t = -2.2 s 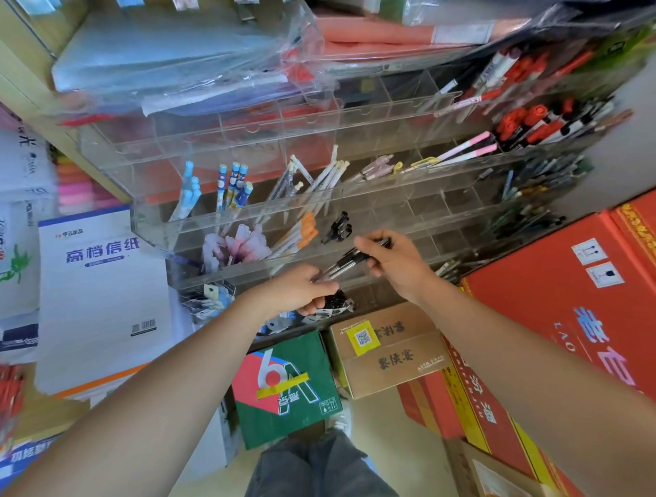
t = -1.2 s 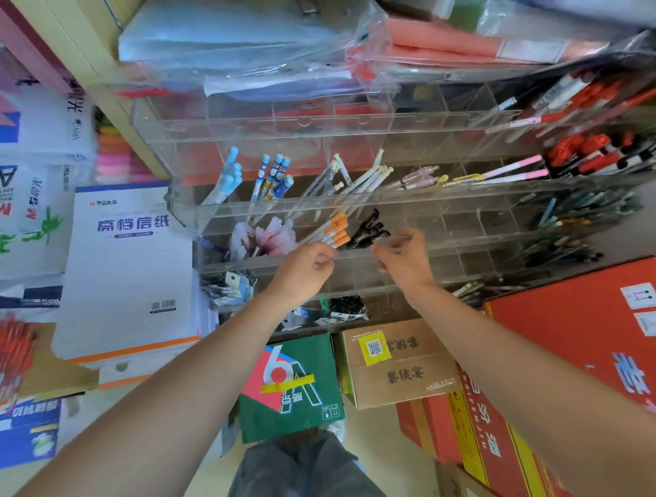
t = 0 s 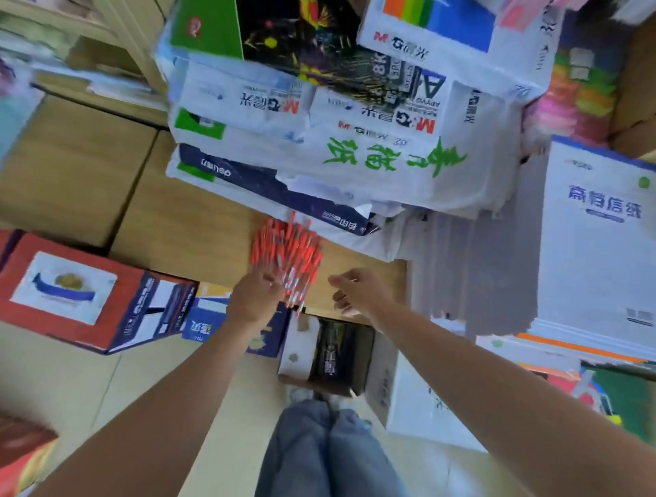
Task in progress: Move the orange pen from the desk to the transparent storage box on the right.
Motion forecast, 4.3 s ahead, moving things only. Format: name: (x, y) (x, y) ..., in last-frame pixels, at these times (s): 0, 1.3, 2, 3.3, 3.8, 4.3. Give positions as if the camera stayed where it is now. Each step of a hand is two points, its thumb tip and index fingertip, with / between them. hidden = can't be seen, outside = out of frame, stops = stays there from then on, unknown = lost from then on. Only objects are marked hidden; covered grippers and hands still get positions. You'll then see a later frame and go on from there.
bunch of orange pens: hidden (313, 263) (314, 270) (377, 259) (566, 288) outside
bunch of orange pens: hidden (257, 255) (251, 258) (313, 263) (477, 281) outside
left hand: (279, 279)/(276, 279) (268, 254)/(258, 260) (258, 257)/(256, 260) (328, 261)/(318, 269) (494, 270)/(497, 290) outside
right hand: (327, 278)/(337, 285) (302, 264)/(313, 269) (307, 266)/(322, 267) (372, 239)/(369, 245) (573, 269)/(568, 281) outside

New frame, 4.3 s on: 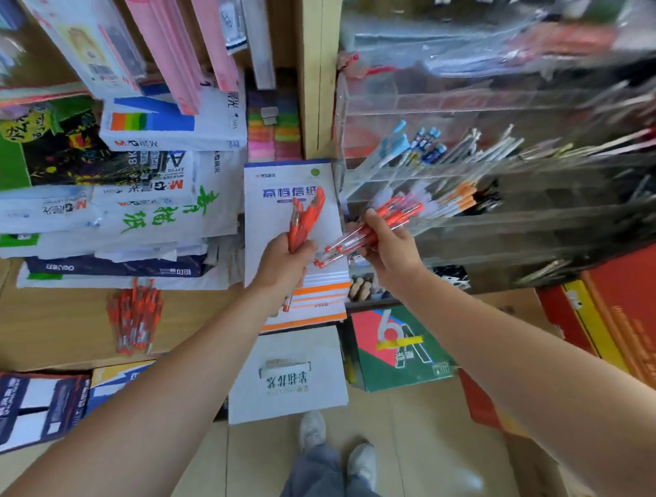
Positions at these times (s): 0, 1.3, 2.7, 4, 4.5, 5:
bunch of orange pens: (367, 233) (557, 187) (520, 198) stops
bunch of orange pens: (299, 240) (475, 202) (545, 210) (525, 201) stops
left hand: (312, 240)/(311, 248) (496, 200)/(502, 199) (529, 228)/(521, 225) (497, 217)/(493, 213) (400, 220)/(406, 221) (141, 275)/(144, 275)
right hand: (366, 213)/(361, 222) (542, 182)/(549, 184) (557, 192)/(565, 198) (557, 192)/(557, 205) (429, 223)/(435, 235) (163, 262)/(160, 269)

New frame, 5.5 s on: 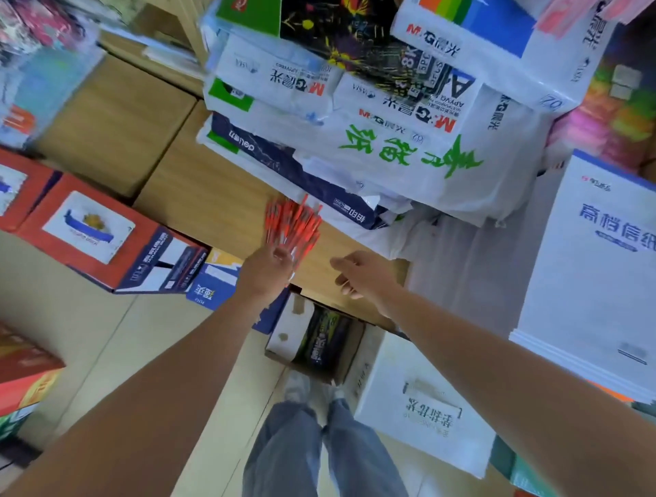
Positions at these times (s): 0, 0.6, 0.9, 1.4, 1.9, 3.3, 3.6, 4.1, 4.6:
bunch of orange pens: hidden (305, 240) (305, 241) (306, 242) (317, 249) (507, 319) outside outside outside
bunch of orange pens: hidden (271, 224) (273, 226) (279, 228) (272, 229) (430, 287) (624, 389) outside outside
left hand: (289, 251)/(287, 255) (276, 226)/(269, 230) (287, 221)/(268, 226) (288, 229)/(272, 230) (277, 223)/(265, 223) (448, 296)/(441, 302) (644, 395)/(642, 416) outside outside
right hand: (331, 258)/(336, 268) (295, 234)/(304, 254) (291, 229)/(306, 243) (296, 233)/(311, 243) (307, 237)/(307, 243) (511, 299)/(490, 321) outside outside outside

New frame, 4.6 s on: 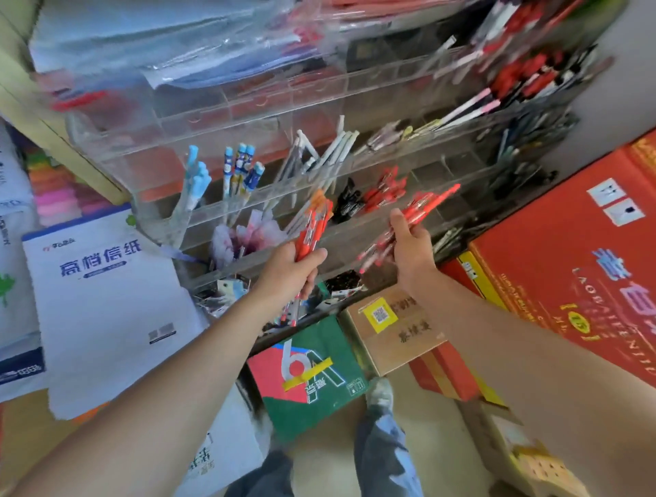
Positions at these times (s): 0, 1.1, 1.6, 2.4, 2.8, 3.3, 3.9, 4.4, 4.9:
bunch of orange pens: (407, 225) (400, 182) (387, 183) stops
bunch of orange pens: (306, 256) (340, 225) (341, 224) (359, 229) (390, 238) (444, 180) (430, 174) (424, 184) (424, 184)
left hand: (323, 251)/(316, 259) (353, 217)/(350, 223) (354, 216)/(351, 224) (368, 226)/(371, 230) (404, 241)/(404, 247) (389, 230)/(377, 222) (372, 212)/(370, 204) (372, 214)/(367, 206) (297, 261)/(301, 262)
right hand: (394, 206)/(386, 225) (376, 186)/(382, 190) (374, 185)/(386, 176) (397, 181)/(407, 188) (385, 212)/(384, 219) (435, 169)/(437, 178) (410, 182)/(415, 179) (423, 187)/(441, 174) (329, 266)/(329, 271)

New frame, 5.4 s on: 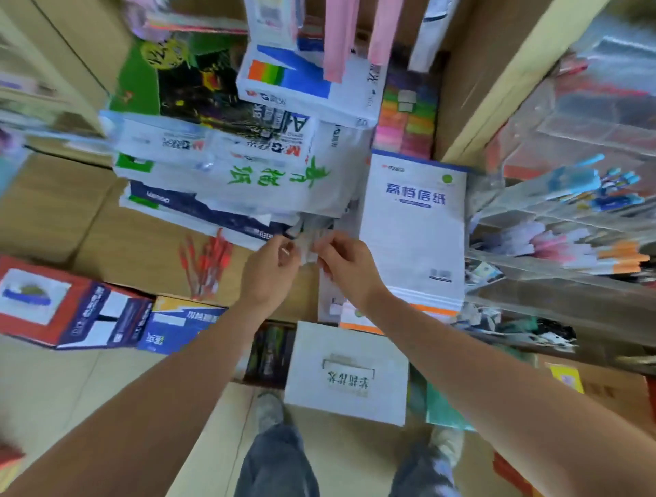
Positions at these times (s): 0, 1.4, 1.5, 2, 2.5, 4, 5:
bunch of orange pens: hidden (210, 257) (210, 256) (214, 257) (211, 257) (238, 238) (635, 328)
bunch of orange pens: hidden (189, 262) (193, 261) (201, 260) (203, 262) (204, 225) (554, 288)
left hand: (298, 246)/(295, 248) (195, 268)/(189, 270) (196, 266)/(196, 269) (208, 268)/(203, 271) (206, 264)/(205, 271) (218, 219)/(213, 225) (570, 290)/(564, 297)
right hand: (321, 248)/(317, 258) (204, 259)/(224, 266) (205, 260)/(225, 264) (209, 263)/(223, 263) (210, 262)/(214, 266) (237, 228)/(235, 242) (615, 304)/(606, 318)

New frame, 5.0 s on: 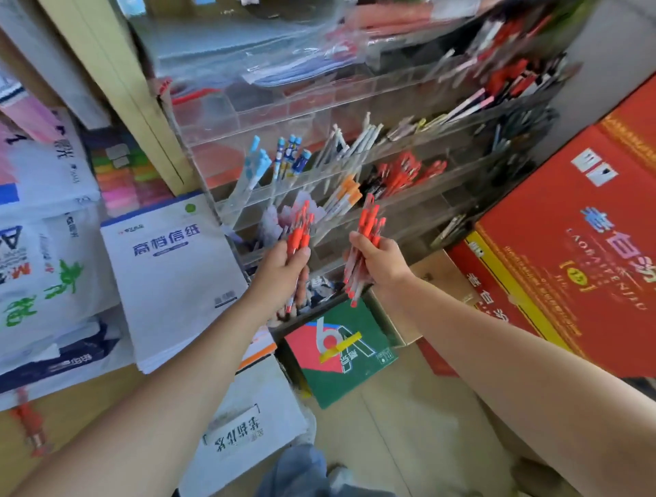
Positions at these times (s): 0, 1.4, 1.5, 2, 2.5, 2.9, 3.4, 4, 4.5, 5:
bunch of orange pens: (363, 246) (447, 147) (444, 149) (428, 164) stops
bunch of orange pens: (296, 254) (394, 189) (394, 189) (394, 189) (427, 192) (451, 168) (458, 146) (442, 153) (438, 160) (437, 166)
left hand: (307, 248)/(307, 256) (404, 184)/(405, 191) (404, 183)/(405, 189) (406, 184)/(405, 191) (439, 193)/(440, 194) (443, 194)/(429, 190) (418, 185)/(403, 171) (415, 180)/(403, 169) (415, 181)/(403, 171) (400, 201)/(407, 197)
right hand: (351, 234)/(351, 247) (433, 149)/(434, 158) (426, 153)/(432, 157) (417, 168)/(431, 157) (426, 168)/(425, 176) (452, 151)/(462, 156) (451, 136)/(454, 141) (426, 160)/(439, 144) (430, 162)/(446, 148) (440, 184)/(452, 177)

